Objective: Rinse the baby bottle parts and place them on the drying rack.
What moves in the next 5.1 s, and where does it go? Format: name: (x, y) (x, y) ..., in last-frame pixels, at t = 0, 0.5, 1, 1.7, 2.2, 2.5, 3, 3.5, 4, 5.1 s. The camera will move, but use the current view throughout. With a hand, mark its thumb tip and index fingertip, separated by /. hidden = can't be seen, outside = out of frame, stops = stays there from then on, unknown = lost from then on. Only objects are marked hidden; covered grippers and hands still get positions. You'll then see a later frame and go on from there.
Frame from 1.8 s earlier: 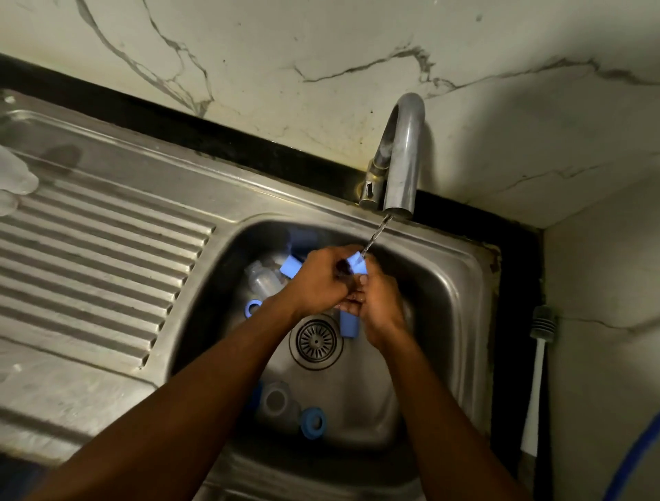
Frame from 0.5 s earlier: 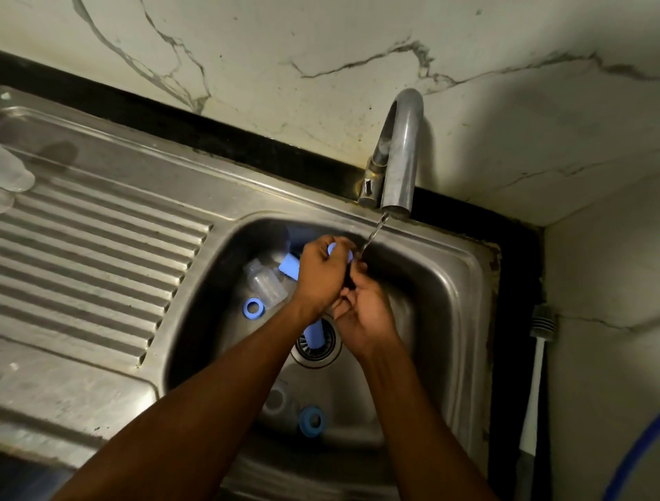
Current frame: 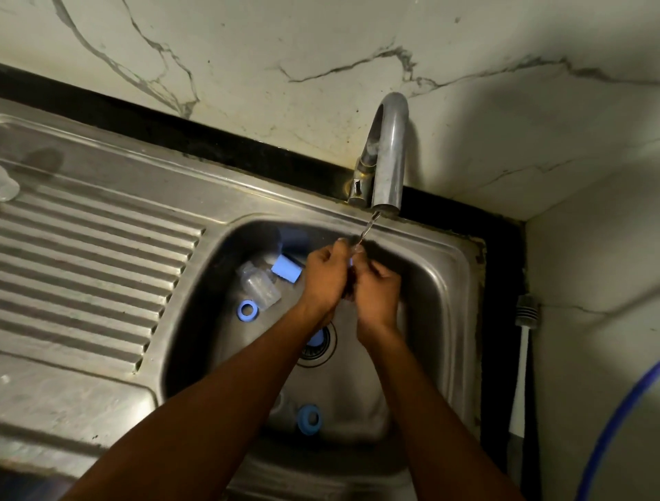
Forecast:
blue bottle collar ring: (352, 261) (360, 265) (346, 254) (371, 264) (400, 298) (428, 331) (408, 319) (253, 332) outside outside
left hand: (346, 243)/(357, 261) (326, 245)/(364, 277) (316, 256)/(342, 263) (376, 292)/(397, 286) (357, 371)/(348, 381) (422, 400)/(423, 341) (421, 398)/(403, 321) (239, 342)/(257, 347) outside (109, 290)/(125, 276)
right hand: (357, 252)/(344, 259) (344, 280)/(352, 267) (330, 266)/(339, 255) (369, 278)/(375, 283) (333, 378)/(333, 374) (422, 372)/(422, 322) (414, 371)/(416, 325) (243, 356)/(258, 337) outside (126, 288)/(124, 274)

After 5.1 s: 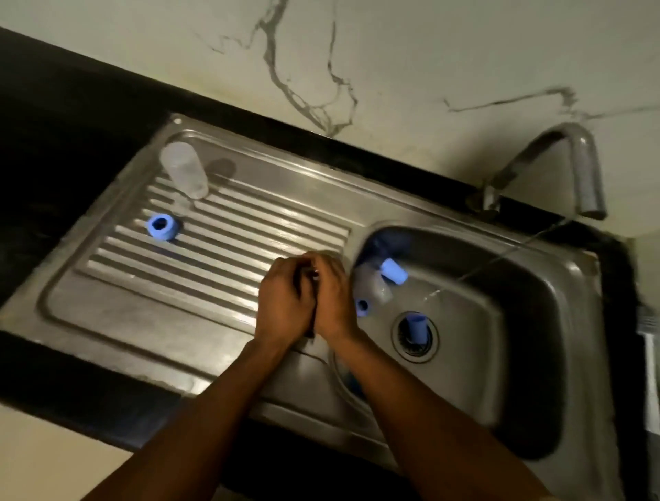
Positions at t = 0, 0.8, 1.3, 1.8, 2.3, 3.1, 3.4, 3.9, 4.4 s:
tall blue bottle cap: (417, 329) (443, 297) (458, 280) (455, 278) (467, 262) (481, 257) (471, 268) (479, 258) (485, 261)
left hand: (302, 273)/(309, 264) (426, 323)/(427, 315) (428, 305)/(422, 285) (435, 282)/(426, 275) (451, 246)/(455, 255) (478, 241)/(489, 251) (472, 246)/(481, 261) (473, 243)/(474, 254) (474, 245)/(481, 251)
right hand: (309, 274)/(301, 263) (432, 305)/(441, 296) (443, 288)/(450, 275) (446, 280)/(463, 274) (463, 281)/(453, 265) (486, 255)/(471, 258) (470, 278)/(459, 276) (481, 263)/(467, 266) (481, 270)/(478, 266)

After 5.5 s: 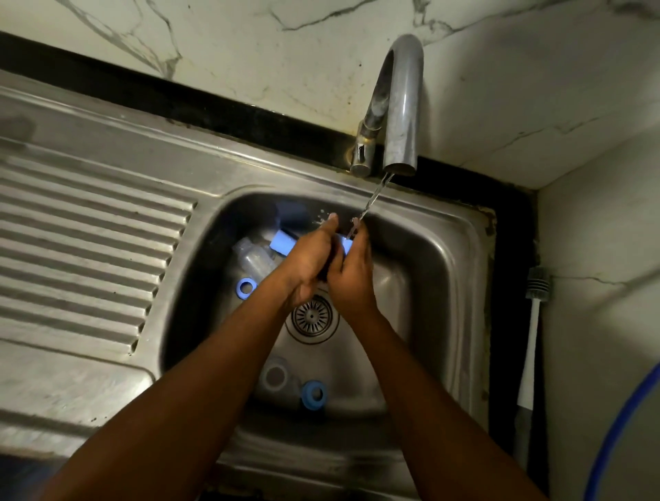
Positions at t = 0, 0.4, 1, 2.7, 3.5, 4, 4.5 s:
tall blue bottle cap: (345, 245) (338, 249) hidden (359, 254) (168, 255) (61, 255) outside
left hand: (334, 216)/(353, 232) (323, 213)/(338, 230) (348, 242)/(354, 236) (380, 284)/(352, 241) unknown
right hand: (328, 244)/(352, 222) (326, 252)/(344, 235) (346, 240)/(330, 247) (358, 264)/(362, 232) unknown

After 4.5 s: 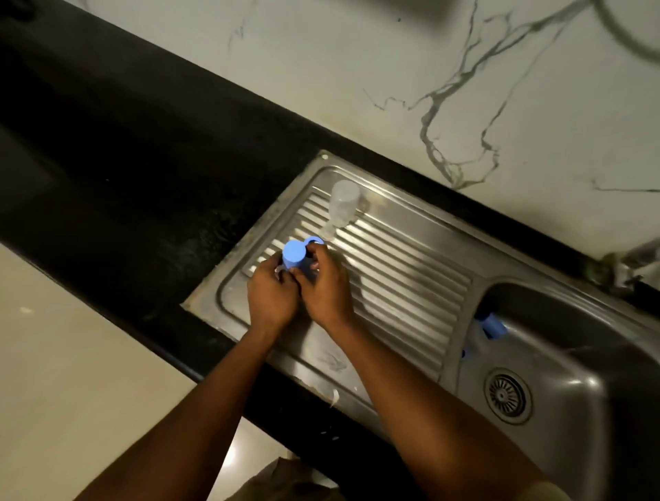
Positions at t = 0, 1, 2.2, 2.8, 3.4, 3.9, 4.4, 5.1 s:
small clear baby bottle: (476, 337) (476, 337) (476, 337) (567, 352) (532, 356) (544, 365) (552, 358) (556, 352)
left hand: (285, 270)/(289, 253) (360, 318)/(360, 319) (500, 370)/(493, 349) (577, 368)/(582, 343) (532, 369)/(529, 346) (523, 370)/(522, 350) (592, 383)/(575, 342) (575, 333)/(577, 347)
right hand: (293, 268)/(302, 252) (361, 311)/(362, 296) (488, 345)/(494, 335) (572, 363)/(584, 346) (543, 363)/(557, 346) (537, 374)/(550, 359) (559, 343)/(544, 347) (579, 334)/(555, 334)

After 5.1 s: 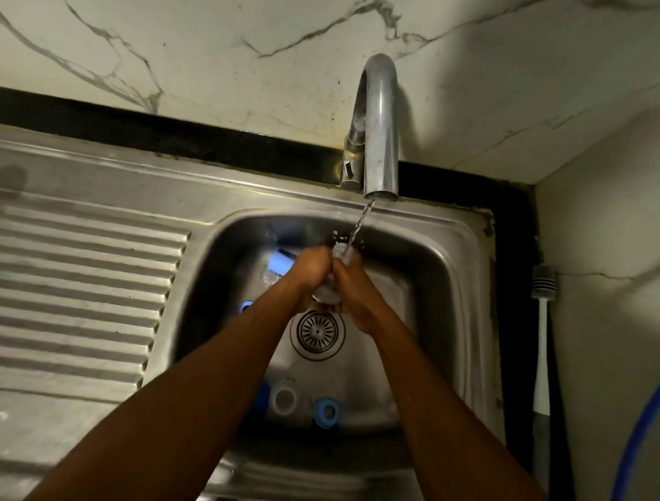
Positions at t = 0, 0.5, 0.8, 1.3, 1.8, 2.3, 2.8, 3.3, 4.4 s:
small clear baby bottle: (334, 274) (332, 268) (335, 264) (336, 260) (329, 282) (346, 267) (329, 280) (342, 268) (333, 268)
left hand: (330, 250)/(340, 263) (328, 241)/(343, 252) (344, 240)/(353, 245) (336, 234)/(349, 247) (320, 256)/(332, 263) (301, 264)/(314, 267) (298, 270)/(311, 274) (310, 276)/(320, 280) (297, 286)/(311, 299)
right hand: (330, 252)/(320, 257) (335, 239)/(328, 253) (347, 239)/(329, 249) (349, 240)/(334, 253) (321, 275)/(327, 261) (319, 275)/(337, 253) (321, 291)/(335, 267) (323, 286)/(333, 261) (316, 292)/(333, 264)

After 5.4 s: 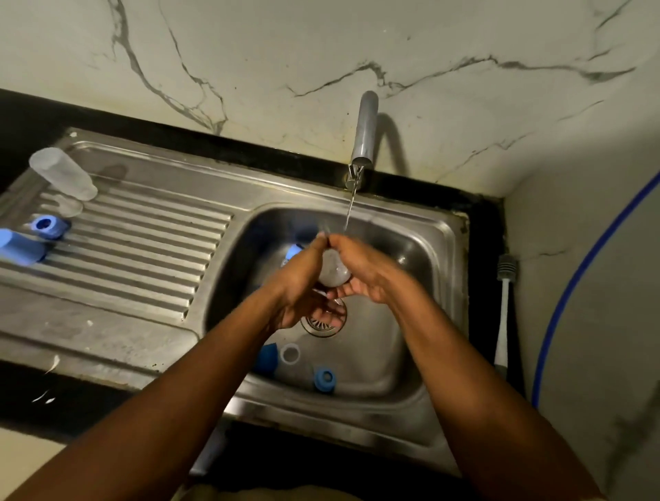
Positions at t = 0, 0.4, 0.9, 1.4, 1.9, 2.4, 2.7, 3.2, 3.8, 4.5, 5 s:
small clear baby bottle: (332, 268) (333, 319) (338, 152) (339, 226) (255, 261) (96, 169) (98, 177) stops
clear silicone nipple: (287, 265) (287, 265) (287, 265) (287, 265) hidden hidden hidden hidden hidden (294, 268) (339, 254)
left hand: (326, 234)/(340, 261) (330, 297)/(333, 299) (323, 197)/(308, 138) (330, 241)/(328, 217) (245, 253)/(260, 254) (76, 194)/(88, 196) (93, 212)/(97, 203) (100, 205)/(107, 202) (246, 254)/(257, 249) (285, 284)/(284, 287) (325, 270)/(332, 259)
right hand: (324, 238)/(311, 255) (330, 283)/(320, 284) (345, 173)/(365, 116) (342, 233)/(343, 212) (242, 246)/(272, 257) (85, 183)/(105, 158) (89, 190)/(110, 163) (98, 203)/(126, 177) (263, 248)/(261, 241) (296, 271)/(297, 272) (334, 262)/(342, 248)

